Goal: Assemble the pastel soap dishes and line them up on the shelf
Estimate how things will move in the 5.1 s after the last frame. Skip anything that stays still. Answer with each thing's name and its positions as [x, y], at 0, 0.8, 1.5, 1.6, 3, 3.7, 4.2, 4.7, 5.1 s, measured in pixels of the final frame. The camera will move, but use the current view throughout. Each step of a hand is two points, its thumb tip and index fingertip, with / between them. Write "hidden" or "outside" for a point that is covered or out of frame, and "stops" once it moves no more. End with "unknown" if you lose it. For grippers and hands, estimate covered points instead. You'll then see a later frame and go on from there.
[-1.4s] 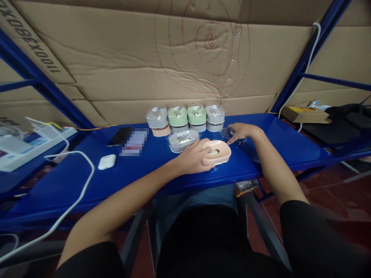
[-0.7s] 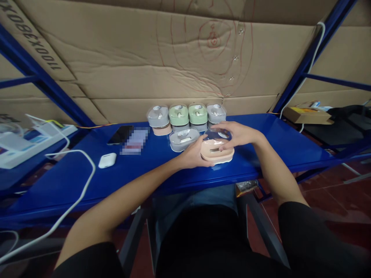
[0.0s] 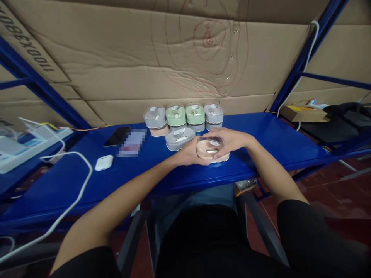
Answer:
peach soap dish: [211, 150] [210, 149] [216, 146] [215, 145] [211, 139] [250, 127] [231, 112] stops
clear soap dish lid: [210, 145] [209, 145] [215, 142] [214, 141] [211, 133] [252, 122] [232, 108] stops
gray soap dish with lid: [180, 138] [180, 138] [183, 137] [184, 137] [210, 151] [247, 139] [231, 123] stops
right hand: [214, 160]/[199, 139] [211, 160]/[197, 138] [220, 157]/[205, 134] [220, 157]/[205, 134] [213, 154]/[209, 126] [246, 138]/[255, 119] [226, 120]/[236, 105] [225, 123]/[237, 103] [224, 122]/[235, 99]

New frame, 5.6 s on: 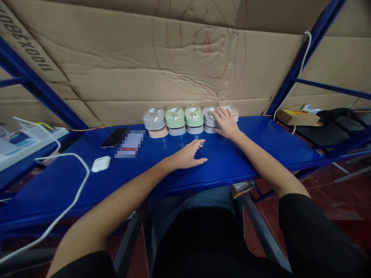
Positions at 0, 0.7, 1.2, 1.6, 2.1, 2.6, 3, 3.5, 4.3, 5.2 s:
gray soap dish insert: [211, 117] [203, 122] [194, 142] [202, 147] [204, 150] [205, 149] [201, 141] [183, 139] [206, 150] [203, 147]
clear soap dish lid: [211, 112] [203, 118] [194, 137] [202, 143] [227, 132] [224, 137] [225, 137] [225, 137] [224, 136] [204, 143]
left hand: [207, 160]/[207, 142] [189, 128]/[187, 120] [192, 148]/[187, 133] [203, 159]/[196, 137] [200, 165]/[206, 151] [203, 158]/[206, 150] [201, 148]/[197, 148] [185, 148]/[175, 147] [205, 162]/[200, 155] [205, 161]/[194, 128]
right hand: [214, 130]/[210, 113] [207, 134]/[208, 114] [205, 151]/[197, 132] [205, 162]/[194, 135] [218, 138]/[219, 134] [223, 148]/[219, 133] [222, 148]/[220, 133] [224, 149]/[220, 132] [223, 148]/[219, 133] [204, 156]/[195, 135]

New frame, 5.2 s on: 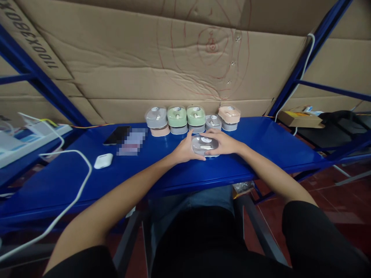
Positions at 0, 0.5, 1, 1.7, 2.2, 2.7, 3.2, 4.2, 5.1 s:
gray soap dish insert: [205, 146] [203, 146] [203, 146] [253, 137] [246, 121] stops
clear soap dish lid: [205, 142] [203, 142] [203, 142] [253, 134] [246, 118] stops
gray soap dish insert: [213, 124] [213, 124] [213, 124] [213, 124] [213, 124] [213, 124] [213, 125] [205, 146] [191, 135]
clear soap dish lid: [213, 120] [213, 120] [213, 120] [213, 120] [213, 120] [213, 120] [213, 121] [217, 129] [222, 135]
left hand: [206, 160]/[196, 127] [203, 160]/[197, 128] [203, 161]/[199, 131] [202, 156]/[200, 135] [202, 157]/[200, 137] [202, 157]/[200, 137] [202, 158]/[201, 137] [200, 158]/[205, 139] [191, 145]/[186, 141]
right hand: [205, 156]/[196, 135] [203, 155]/[195, 137] [204, 157]/[195, 137] [249, 143]/[253, 130] [244, 115]/[249, 116] unknown

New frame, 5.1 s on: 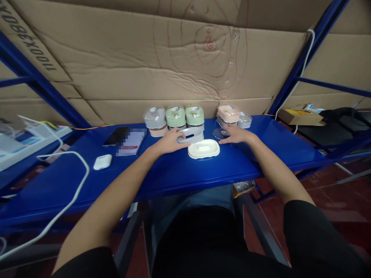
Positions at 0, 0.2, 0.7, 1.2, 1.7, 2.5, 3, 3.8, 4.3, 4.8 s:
gray soap dish insert: [190, 135] [198, 136] [206, 144] [204, 142] [207, 142] [208, 144] [207, 144] [207, 150] [206, 146] [206, 147]
clear soap dish lid: [221, 134] [222, 134] [221, 133] [220, 132] [220, 132] [221, 132] [221, 129] [209, 137] [206, 141] [207, 141]
cream soap dish base: [203, 149] [203, 149] [203, 149] [203, 149] [209, 152] [210, 152] [208, 152] [209, 158] stops
left hand: [190, 144]/[186, 141] [197, 147]/[194, 142] [204, 156]/[202, 141] [205, 152]/[199, 135] [208, 154]/[201, 136] [205, 157]/[203, 140] [205, 158]/[202, 137] [202, 163]/[203, 133] [204, 159]/[201, 138] [203, 162]/[202, 139]
right hand: [218, 144]/[219, 129] [218, 144]/[219, 130] [218, 142]/[218, 129] [216, 141]/[218, 129] [218, 140]/[219, 127] [217, 140]/[219, 129] [217, 139]/[220, 126] [210, 148]/[203, 129] [207, 153]/[199, 134] [207, 152]/[200, 134]

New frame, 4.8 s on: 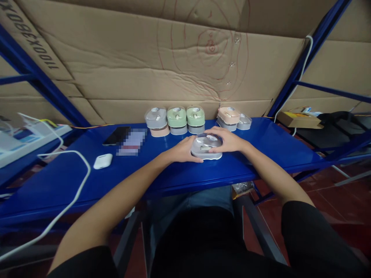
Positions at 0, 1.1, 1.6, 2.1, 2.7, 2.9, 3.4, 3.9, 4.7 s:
gray soap dish insert: [207, 148] [205, 147] [206, 146] [207, 147] [229, 147] [257, 141] [260, 115] [245, 114] [245, 115]
clear soap dish lid: [208, 142] [205, 143] [206, 142] [207, 142] [230, 143] [258, 138] [260, 112] [245, 110] [245, 110]
right hand: [208, 153]/[201, 135] [205, 158]/[196, 138] [208, 157]/[198, 135] [209, 158]/[198, 135] [229, 156]/[226, 135] [255, 151]/[258, 132] [255, 119]/[264, 110] [239, 115]/[249, 109] [241, 114]/[248, 109]

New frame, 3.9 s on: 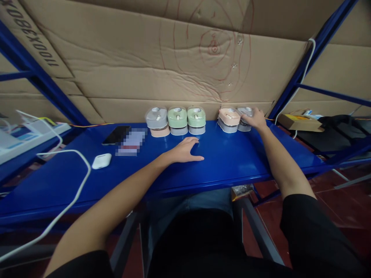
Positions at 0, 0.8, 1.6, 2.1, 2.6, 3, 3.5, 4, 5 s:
peach soap dish: [230, 117] [230, 117] [221, 117] [215, 118] stops
clear soap dish lid: [230, 113] [230, 113] [220, 113] [215, 113] stops
gray soap dish with lid: [228, 128] [228, 128] [220, 129] [215, 129] [214, 129] hidden hidden hidden hidden
gray soap dish insert: [245, 126] [245, 126] [236, 127] [231, 128] stops
gray soap dish insert: [246, 115] [245, 116] [237, 117] [232, 117] stops
clear soap dish lid: [246, 111] [246, 111] [237, 112] [232, 112] stops
green soap dish insert: [197, 118] [197, 118] [197, 118] [197, 118] [197, 118] [197, 118] [195, 120] [200, 132] [204, 148]
clear soap dish lid: [197, 113] [197, 113] [197, 113] [197, 113] [197, 113] [197, 113] [195, 115] [200, 128] [220, 133]
cream soap dish base: hidden hidden hidden hidden hidden hidden hidden [199, 139] [205, 157]
left hand: [204, 159]/[201, 144] [204, 159]/[200, 145] [204, 159]/[200, 145] [204, 159]/[200, 145] [204, 159]/[200, 145] [204, 159]/[201, 144] [204, 158]/[201, 145] [191, 129]/[189, 122] [203, 160]/[204, 141]

